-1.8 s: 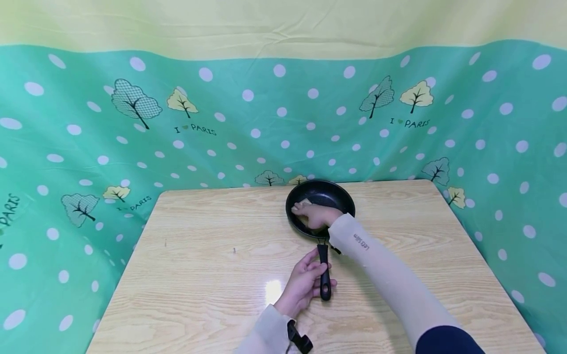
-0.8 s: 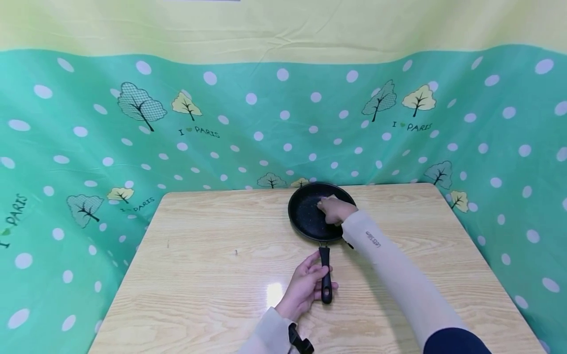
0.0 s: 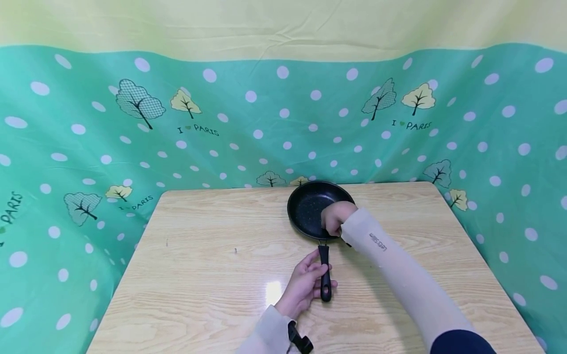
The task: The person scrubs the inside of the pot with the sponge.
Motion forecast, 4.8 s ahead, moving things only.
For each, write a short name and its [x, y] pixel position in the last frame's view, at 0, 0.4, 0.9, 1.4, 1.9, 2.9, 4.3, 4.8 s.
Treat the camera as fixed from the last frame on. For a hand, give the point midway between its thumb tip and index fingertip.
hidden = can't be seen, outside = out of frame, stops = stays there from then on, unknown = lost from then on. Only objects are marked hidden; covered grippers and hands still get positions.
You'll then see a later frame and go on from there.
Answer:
yellowish scouring sponge: [335, 227] [324, 233] [308, 224] [306, 209] [315, 200] [337, 225] [309, 204] [323, 200]
right hand: [330, 232] [317, 236] [304, 229] [300, 219] [307, 209] [322, 224] [301, 212] [315, 209]

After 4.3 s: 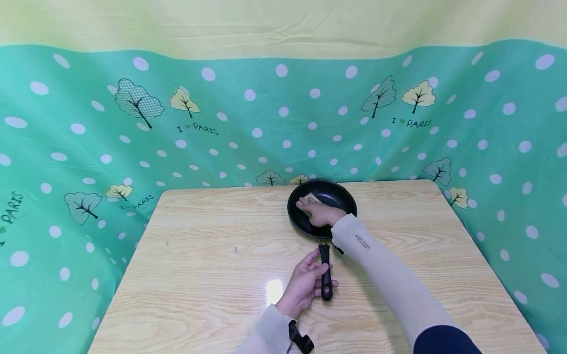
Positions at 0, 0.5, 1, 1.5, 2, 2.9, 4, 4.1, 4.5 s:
yellowish scouring sponge: [309, 203] [323, 198] [337, 209] [339, 225] [333, 230] [306, 205] [327, 202] [326, 204] [316, 210]
right hand: [301, 211] [315, 207] [325, 214] [333, 230] [326, 236] [298, 214] [315, 213] [314, 215] [305, 220]

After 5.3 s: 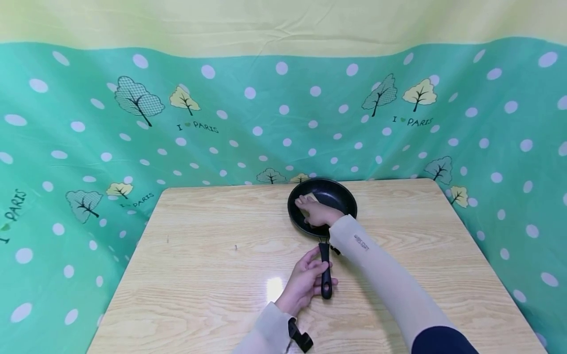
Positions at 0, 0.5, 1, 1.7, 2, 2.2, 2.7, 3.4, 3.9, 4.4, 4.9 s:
yellowish scouring sponge: [307, 203] [313, 198] [322, 196] [327, 200] [324, 204] [320, 206] [314, 205] [309, 202] [316, 197] [326, 199] [327, 203]
right hand: [296, 211] [302, 207] [310, 205] [314, 210] [310, 214] [307, 216] [300, 216] [296, 211] [305, 206] [314, 207] [313, 213]

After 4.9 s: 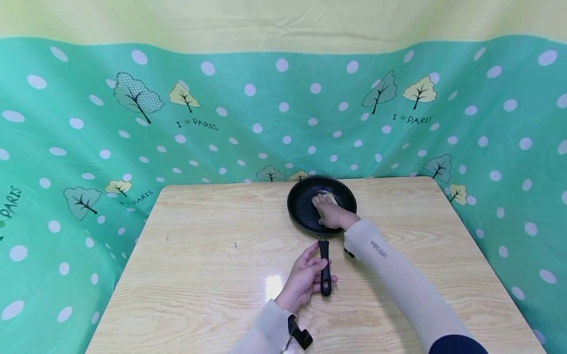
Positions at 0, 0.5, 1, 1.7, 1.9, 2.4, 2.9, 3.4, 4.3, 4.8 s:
yellowish scouring sponge: [326, 201] [318, 205] [308, 205] [310, 199] [311, 198] [323, 197] [326, 201] [315, 207] [309, 200] [320, 195]
right hand: [313, 211] [305, 215] [296, 215] unknown

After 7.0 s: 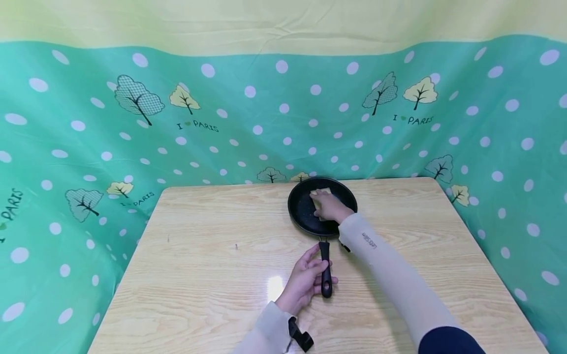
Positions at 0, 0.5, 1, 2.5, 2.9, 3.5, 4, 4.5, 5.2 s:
yellowish scouring sponge: [322, 196] [329, 200] [319, 204] [327, 198] [327, 203] [313, 205] [307, 205] [312, 200] [329, 201]
right hand: [310, 204] [315, 210] [305, 215] [316, 207] [314, 213] [300, 215] [297, 213] [300, 208] [318, 210]

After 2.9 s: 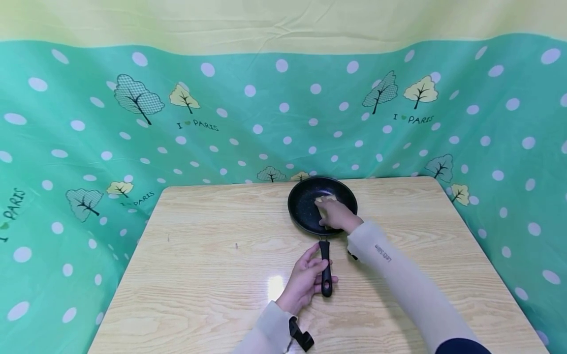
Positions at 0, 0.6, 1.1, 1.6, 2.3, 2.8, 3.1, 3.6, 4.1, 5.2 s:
yellowish scouring sponge: [327, 203] [313, 205] [307, 204] [312, 199] [330, 200] [324, 205] [318, 206] [310, 201] [317, 193] [373, 204]
right hand: [314, 212] [300, 214] [297, 213] [300, 208] [318, 209] [313, 216] [305, 216] [298, 211] [314, 197] [364, 209]

